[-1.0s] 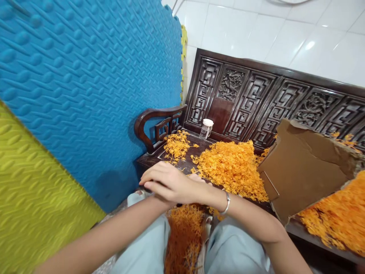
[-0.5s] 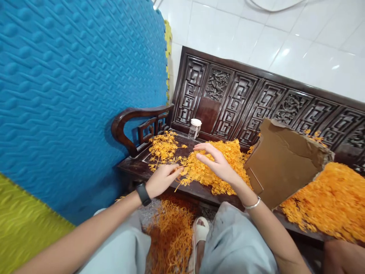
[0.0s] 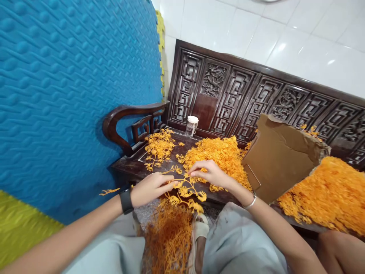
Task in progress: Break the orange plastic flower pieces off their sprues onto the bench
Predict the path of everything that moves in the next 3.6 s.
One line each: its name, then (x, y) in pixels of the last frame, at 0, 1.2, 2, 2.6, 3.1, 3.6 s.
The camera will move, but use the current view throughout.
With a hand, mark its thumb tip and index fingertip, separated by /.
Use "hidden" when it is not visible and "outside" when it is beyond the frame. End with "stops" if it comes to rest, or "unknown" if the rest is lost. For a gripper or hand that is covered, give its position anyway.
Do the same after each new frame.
orange plastic flower sprue: (182, 187) (165, 171) (170, 189) (165, 182) (173, 182) (169, 186)
left hand: (178, 183)/(168, 192) (159, 171)/(154, 179) (160, 192)/(157, 201) (154, 183)/(152, 191) (165, 179)/(164, 184) (164, 184)/(158, 194)
right hand: (189, 176)/(189, 178) (194, 150)/(191, 150) (201, 165)/(200, 167) (204, 148)/(201, 142) (180, 178)/(176, 174) (195, 163)/(197, 169)

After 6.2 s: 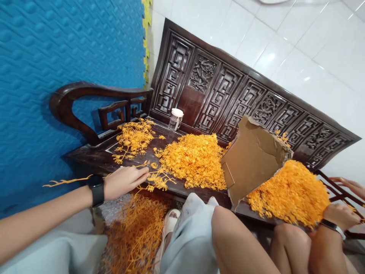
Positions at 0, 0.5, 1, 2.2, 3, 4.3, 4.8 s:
orange plastic flower sprue: (154, 177) (149, 174) (137, 165) (152, 140) (141, 160) (125, 213) (128, 190)
left hand: (148, 174)/(142, 181) (142, 171)/(138, 176) (130, 162)/(129, 168) (148, 153)/(150, 164) (139, 159)/(139, 171) unknown

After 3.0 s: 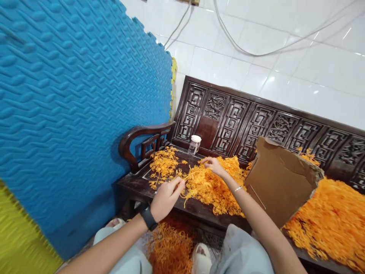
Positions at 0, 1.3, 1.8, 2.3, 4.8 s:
orange plastic flower sprue: (186, 183) (176, 233) (174, 212) (172, 196) (176, 226)
right hand: (204, 166)/(200, 164) (210, 216)/(214, 226) (222, 221)/(227, 232) (204, 176)/(203, 175) (205, 180)/(202, 172)

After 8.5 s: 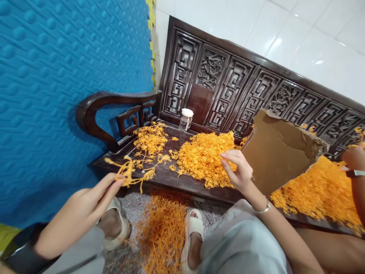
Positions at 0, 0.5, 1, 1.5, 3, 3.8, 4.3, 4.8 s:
orange plastic flower sprue: (132, 171) (170, 148) (178, 148) hidden (180, 162) (163, 168) (151, 172) (179, 151)
left hand: (111, 189)/(125, 181) (166, 159)/(166, 164) (174, 158)/(175, 161) unknown
right hand: (220, 161)/(218, 154) (207, 148)/(205, 133) (204, 146)/(197, 152) (223, 160)/(226, 163) (194, 175)/(185, 170) (214, 196)/(214, 204) (206, 157)/(202, 154) (196, 144)/(190, 148)

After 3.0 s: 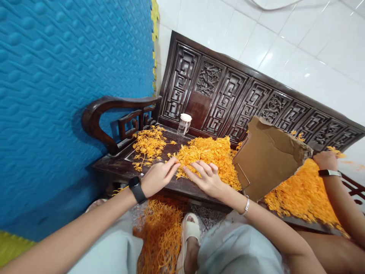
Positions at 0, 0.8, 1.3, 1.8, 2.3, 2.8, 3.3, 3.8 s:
orange plastic flower sprue: (180, 164) (165, 169) (153, 173) (179, 153) (189, 170) (176, 169) (158, 195) (133, 165)
right hand: (193, 176)/(184, 172) (211, 196)/(212, 204) (204, 160)/(201, 158) (196, 147)/(189, 152) (175, 171)/(178, 175) (198, 163)/(199, 171) (222, 141)/(220, 145) (200, 137)/(200, 141)

